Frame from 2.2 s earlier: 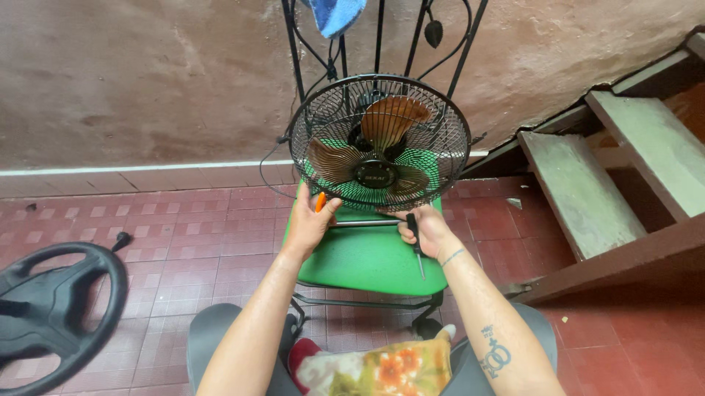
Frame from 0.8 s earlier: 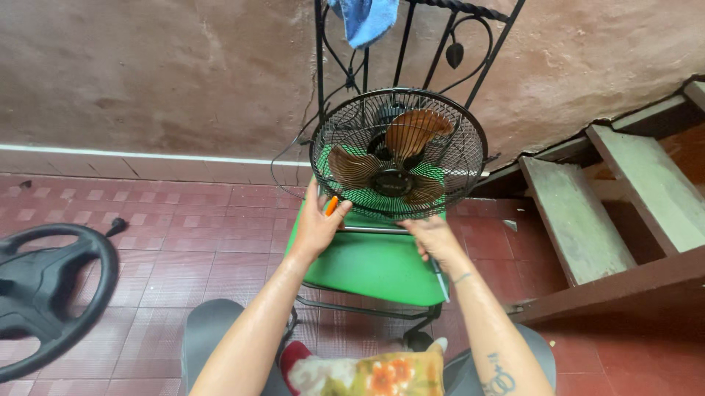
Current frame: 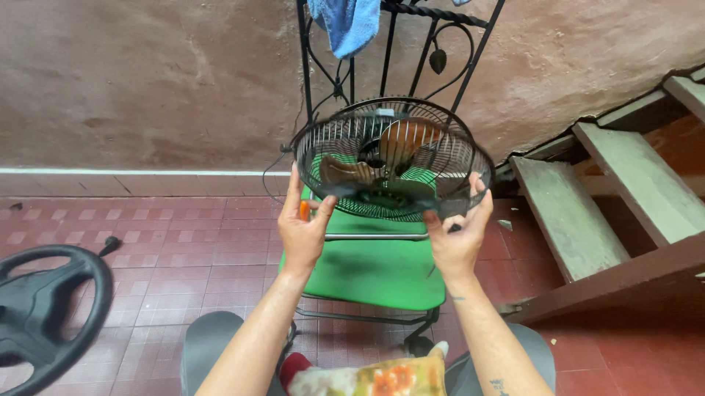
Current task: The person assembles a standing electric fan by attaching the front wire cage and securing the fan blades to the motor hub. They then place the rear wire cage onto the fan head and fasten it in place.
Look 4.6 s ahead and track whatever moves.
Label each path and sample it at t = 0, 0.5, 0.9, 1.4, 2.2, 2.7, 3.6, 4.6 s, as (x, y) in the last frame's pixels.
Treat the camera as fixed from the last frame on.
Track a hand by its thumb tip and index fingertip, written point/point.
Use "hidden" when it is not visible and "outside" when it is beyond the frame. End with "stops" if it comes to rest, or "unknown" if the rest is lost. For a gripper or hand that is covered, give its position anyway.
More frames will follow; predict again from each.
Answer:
black wire front fan cage with logo: (391, 172) (379, 242) (369, 259) (362, 268) (360, 262) (363, 250) (370, 233) (369, 234)
orange-tipped paintbrush: (304, 213) (272, 240) (260, 234) (261, 230) (264, 227) (269, 225) (292, 223) (279, 220)
black-handled screwdriver: (453, 229) (477, 265) (471, 284) (456, 299) (442, 298) (442, 285) (447, 254) hidden
left hand: (335, 201)/(295, 164) (273, 208)/(297, 208) (279, 210)/(288, 215) (284, 218)/(289, 224) (285, 217)/(291, 220) (287, 217)/(294, 215) (312, 215)/(315, 214) (294, 210)/(293, 212)
right hand: (426, 212)/(483, 180) (415, 258)/(461, 236) (412, 278)/(457, 255) (408, 287)/(444, 265) (404, 284)/(436, 265) (409, 267)/(433, 250) (412, 244)/(430, 214) (448, 238)/(455, 203)

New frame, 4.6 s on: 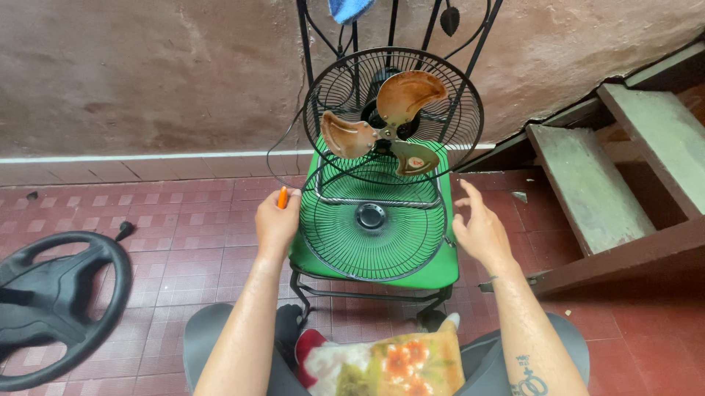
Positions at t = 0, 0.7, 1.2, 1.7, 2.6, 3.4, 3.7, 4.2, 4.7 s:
orange-tipped paintbrush: (282, 204) (358, 199) (430, 157) (390, 166) (406, 147) (412, 134) (419, 135) (486, 126) (464, 124)
left hand: (297, 193)/(296, 194) (358, 173)/(361, 132) (335, 140)/(317, 116) (333, 135)/(327, 133) (337, 141)/(329, 140) (338, 146)/(332, 145) (341, 146)/(336, 146) stops
right hand: (458, 219)/(466, 181) (368, 221)/(377, 179) (429, 152)/(418, 147) (389, 175)/(385, 162) (407, 155)/(407, 141) (410, 156)/(413, 129) (418, 157)/(419, 128) (483, 130)/(488, 120) (463, 132)/(468, 116)

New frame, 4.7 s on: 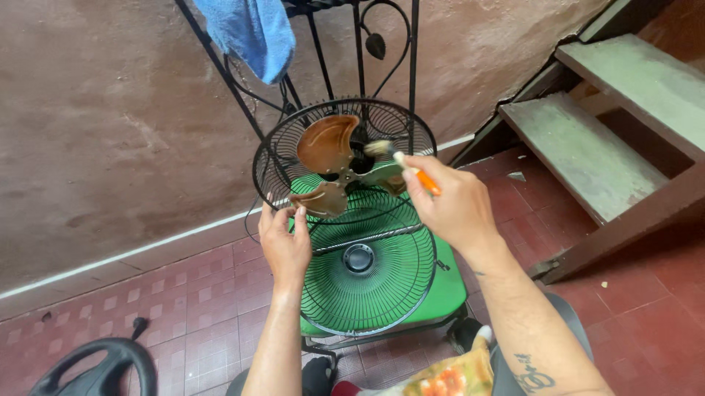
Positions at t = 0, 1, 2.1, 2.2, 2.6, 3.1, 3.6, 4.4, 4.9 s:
orange-tipped paintbrush: (404, 165) (316, 392) outside outside outside hidden (367, 335) (362, 241) (359, 263)
black-handled screwdriver: hidden hidden hidden hidden hidden hidden (548, 258) (456, 249) (451, 241)
bronze three-blade fan propeller: (347, 176) (342, 187) (332, 191) (337, 184) stops
left hand: (305, 210)/(299, 212) (365, 264)/(360, 246) (291, 252)/(295, 242) (293, 252)/(295, 242) (307, 253)/(305, 240) (345, 278)/(344, 253) (355, 287)/(352, 265) (385, 352)/(380, 331) (370, 334)/(365, 321)
right hand: (406, 173)/(405, 156) (398, 230)/(391, 201) (374, 181)/(354, 137) (387, 176)/(384, 133) (389, 216)/(388, 198) (377, 248)/(369, 231) (498, 204)/(494, 199) (425, 197)/(424, 197) (458, 198)/(458, 179)

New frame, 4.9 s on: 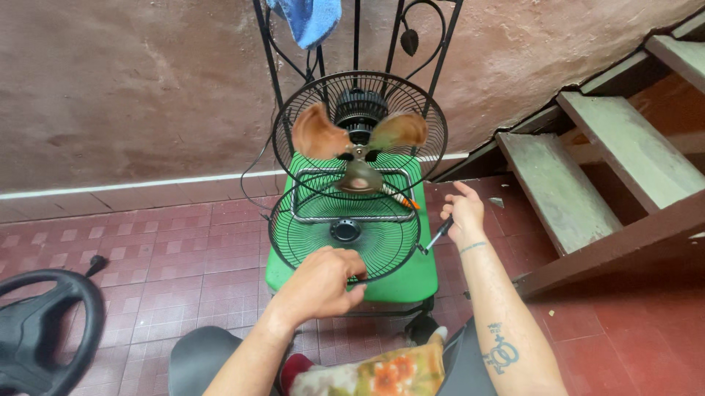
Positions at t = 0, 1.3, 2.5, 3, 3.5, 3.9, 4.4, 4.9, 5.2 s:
black wire front fan cage with logo: (345, 229) (351, 259) (320, 200) (365, 183) (381, 186) (391, 167) (373, 166) (404, 186) (405, 183)
black-handled screwdriver: (437, 236) (402, 234) hidden hidden hidden hidden hidden hidden hidden
left hand: (361, 291)/(358, 280) (355, 278)/(352, 273) (213, 201)/(223, 199) (260, 195)/(279, 196) (276, 196)/(297, 218) (297, 211)/(310, 214) (266, 185)/(285, 177) (292, 182)/(305, 199) (295, 185)/(292, 206)
right hand: (452, 197)/(455, 181) (404, 227)/(413, 215) (416, 206)/(399, 197) (461, 181)/(449, 185) (471, 177)/(457, 178) (475, 182)/(460, 192) (479, 184)/(444, 171) (516, 173)/(491, 197) (514, 168)/(490, 189)

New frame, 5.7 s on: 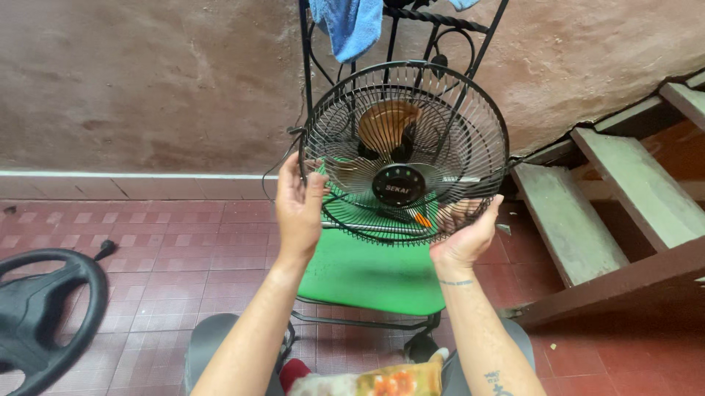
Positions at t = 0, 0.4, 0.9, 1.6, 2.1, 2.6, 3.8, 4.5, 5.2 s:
left hand: (314, 173)/(306, 154) (323, 172)/(305, 146) (321, 168)/(302, 142) (326, 175)/(305, 149) (324, 177)/(303, 153) (325, 177)/(305, 152) (342, 179)/(308, 149) (347, 180)/(310, 149) (347, 181)/(292, 146)
right hand: (497, 195)/(471, 188) (467, 199)/(492, 181) (446, 194)/(482, 176) (445, 196)/(478, 176) (434, 196)/(480, 174) (427, 197)/(486, 170) (422, 199)/(490, 170) (424, 202)/(488, 166) (424, 202)/(485, 163)

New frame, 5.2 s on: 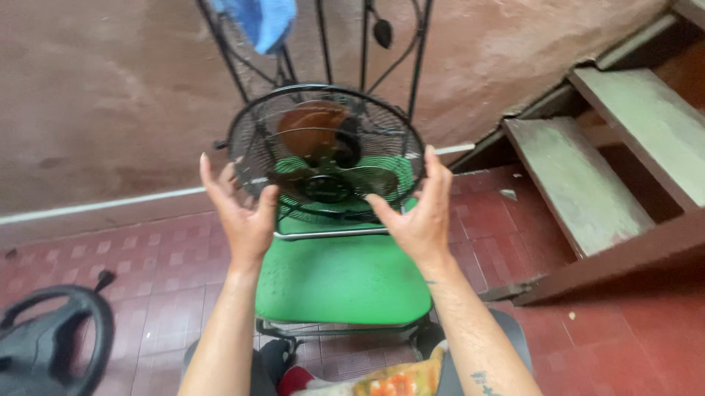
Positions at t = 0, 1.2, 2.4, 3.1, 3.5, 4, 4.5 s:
black wire front fan cage with logo: (327, 165) (313, 170) (338, 162) (338, 164) (339, 162) (334, 166) (333, 165)
left hand: (276, 188)/(207, 157) (273, 195)/(199, 163) (331, 228)/(333, 212) (335, 229)/(329, 212) (317, 218)/(320, 212) (309, 213)/(317, 208) (300, 221)/(299, 215)
right hand: (369, 199)/(431, 145) (360, 201)/(415, 156) (371, 203)/(405, 167) (375, 203)/(411, 167) (374, 203)/(414, 166) (373, 207)/(417, 170) (368, 224)/(397, 182)

